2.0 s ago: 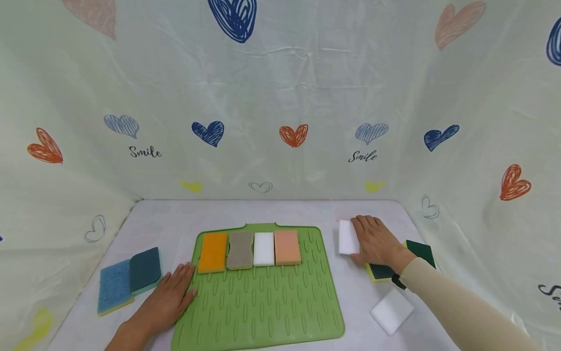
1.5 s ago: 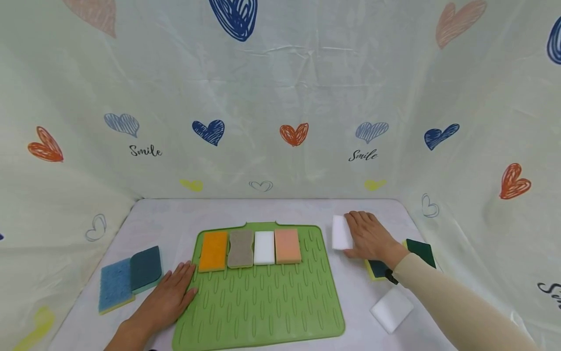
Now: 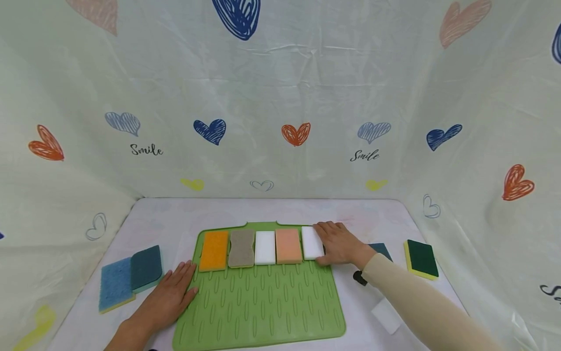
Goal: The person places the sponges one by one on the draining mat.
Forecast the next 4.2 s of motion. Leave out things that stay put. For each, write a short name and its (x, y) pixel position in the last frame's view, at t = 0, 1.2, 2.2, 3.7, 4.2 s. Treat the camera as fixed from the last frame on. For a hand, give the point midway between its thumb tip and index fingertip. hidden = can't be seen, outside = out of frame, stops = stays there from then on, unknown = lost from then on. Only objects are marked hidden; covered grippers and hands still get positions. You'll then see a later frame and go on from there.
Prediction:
dark blue and yellow sponge: (380, 253) (380, 253) (382, 263) (355, 234) (334, 233)
right hand: (313, 244) (330, 243) (380, 260) (356, 236) (336, 236)

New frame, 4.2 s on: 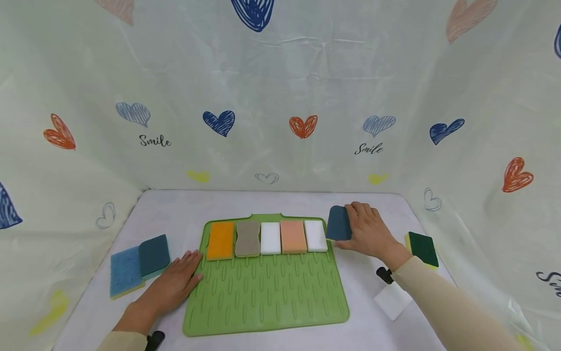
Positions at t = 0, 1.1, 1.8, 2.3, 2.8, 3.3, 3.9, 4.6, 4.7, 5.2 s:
dark blue and yellow sponge: (341, 223) (251, 263) (216, 288) (213, 291) stops
right hand: (340, 228) (248, 267) (211, 291) (209, 294) (208, 296) (214, 288) (286, 246) (378, 236) (388, 238) (415, 247)

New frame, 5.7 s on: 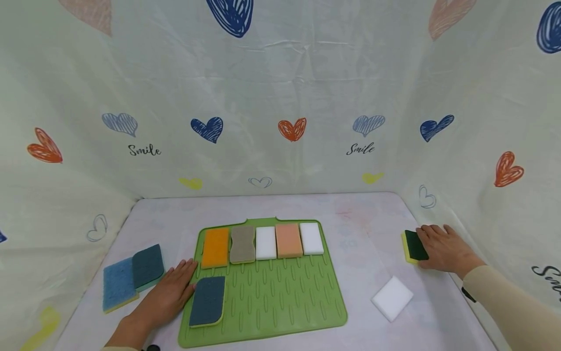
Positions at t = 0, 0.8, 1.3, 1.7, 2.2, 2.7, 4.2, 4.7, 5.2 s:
dark green and yellow sponge: (416, 247) (416, 246) (406, 235) (399, 232) (382, 231) (369, 229) (280, 264) (255, 288) (245, 297)
right hand: (420, 250) (423, 250) (410, 239) (402, 235) (385, 233) (370, 232) (276, 269) (250, 291) (238, 301)

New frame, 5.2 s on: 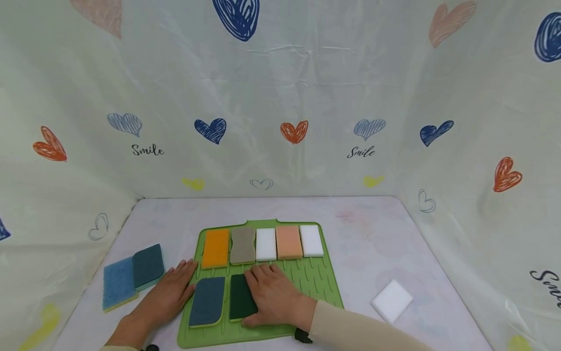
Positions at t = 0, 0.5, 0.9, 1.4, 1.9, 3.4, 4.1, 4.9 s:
white sponge: (392, 301) (392, 301) (392, 301) (392, 301) (392, 301) (409, 269) (376, 244) (345, 243)
right hand: (238, 301) (234, 301) (236, 299) (279, 280) (345, 290) (411, 275) (379, 248) (345, 245)

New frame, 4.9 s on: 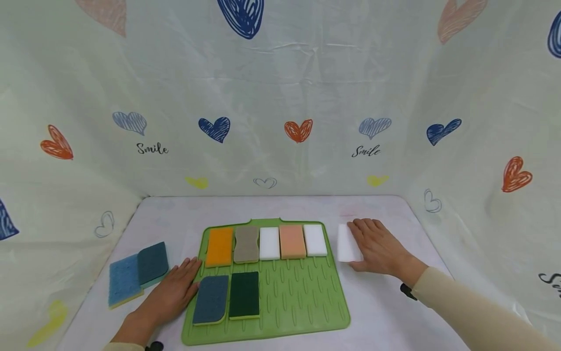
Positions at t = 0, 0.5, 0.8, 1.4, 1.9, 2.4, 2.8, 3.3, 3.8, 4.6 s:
white sponge: (350, 243) (326, 253) (307, 266) (281, 288) (275, 292) (272, 294) stops
right hand: (349, 245) (324, 255) (305, 268) (278, 290) (271, 294) (267, 296) (267, 295) (309, 266) (327, 269) (328, 268)

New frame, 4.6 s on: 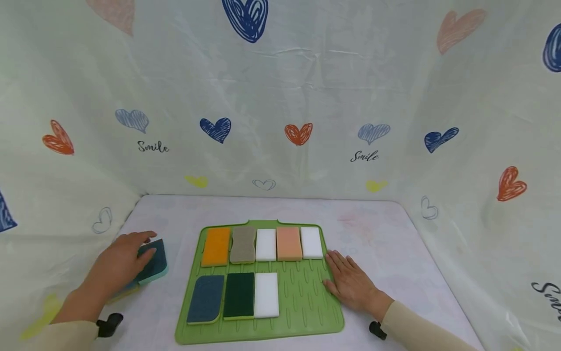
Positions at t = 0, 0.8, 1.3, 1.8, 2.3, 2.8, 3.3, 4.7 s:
dark teal and mint sponge: (153, 261) (149, 262) (156, 248) (178, 234) (210, 233) (259, 254) (284, 267) (294, 291)
left hand: (150, 249) (140, 265) (144, 253) (166, 238) (200, 238) (252, 256) (277, 270) (289, 294)

